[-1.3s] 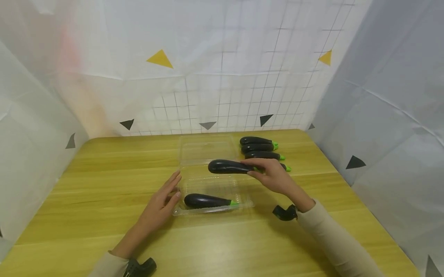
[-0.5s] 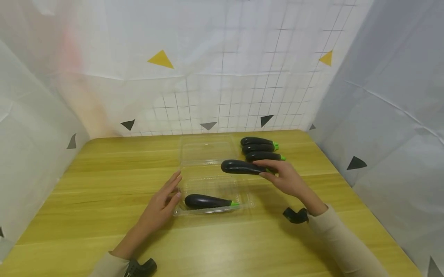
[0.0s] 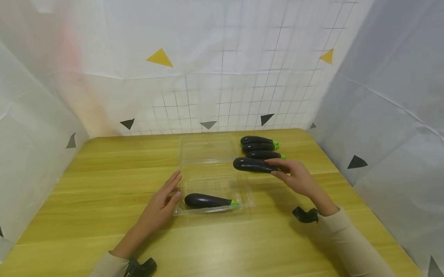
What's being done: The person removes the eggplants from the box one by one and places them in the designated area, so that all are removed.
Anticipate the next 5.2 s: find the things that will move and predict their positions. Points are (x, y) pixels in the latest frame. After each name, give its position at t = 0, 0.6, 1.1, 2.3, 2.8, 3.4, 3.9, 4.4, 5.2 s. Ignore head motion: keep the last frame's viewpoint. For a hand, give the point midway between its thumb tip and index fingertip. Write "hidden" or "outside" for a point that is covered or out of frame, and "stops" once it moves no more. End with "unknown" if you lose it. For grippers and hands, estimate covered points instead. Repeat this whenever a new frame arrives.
dark purple eggplant: (256, 165) (265, 166) (268, 171) stops
right hand: (273, 169) (281, 169) (285, 171) (287, 172) (285, 170) (284, 171) (283, 171) (283, 171) (263, 163)

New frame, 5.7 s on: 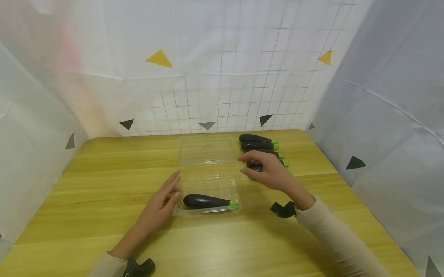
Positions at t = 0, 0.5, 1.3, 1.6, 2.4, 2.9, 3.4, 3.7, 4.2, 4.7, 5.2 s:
dark purple eggplant: (208, 202) (208, 202) (208, 202) (208, 202) (209, 198) (208, 195) (208, 193) (209, 189) (213, 188) (222, 186) (228, 185)
right hand: (244, 166) (227, 179) (217, 192) (216, 197) (215, 199) (215, 195) (216, 191) (218, 189) (222, 187) (231, 186) (237, 184)

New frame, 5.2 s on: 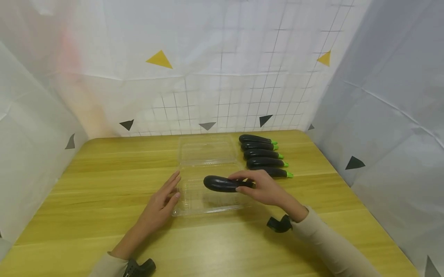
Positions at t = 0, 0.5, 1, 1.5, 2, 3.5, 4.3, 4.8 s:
dark purple eggplant: (228, 185) (234, 183) (242, 181) (250, 179) (256, 179) (269, 178) (270, 184) (270, 183)
right hand: (237, 184) (244, 183) (252, 181) (260, 179) (266, 179) (278, 178) (279, 184) (282, 182)

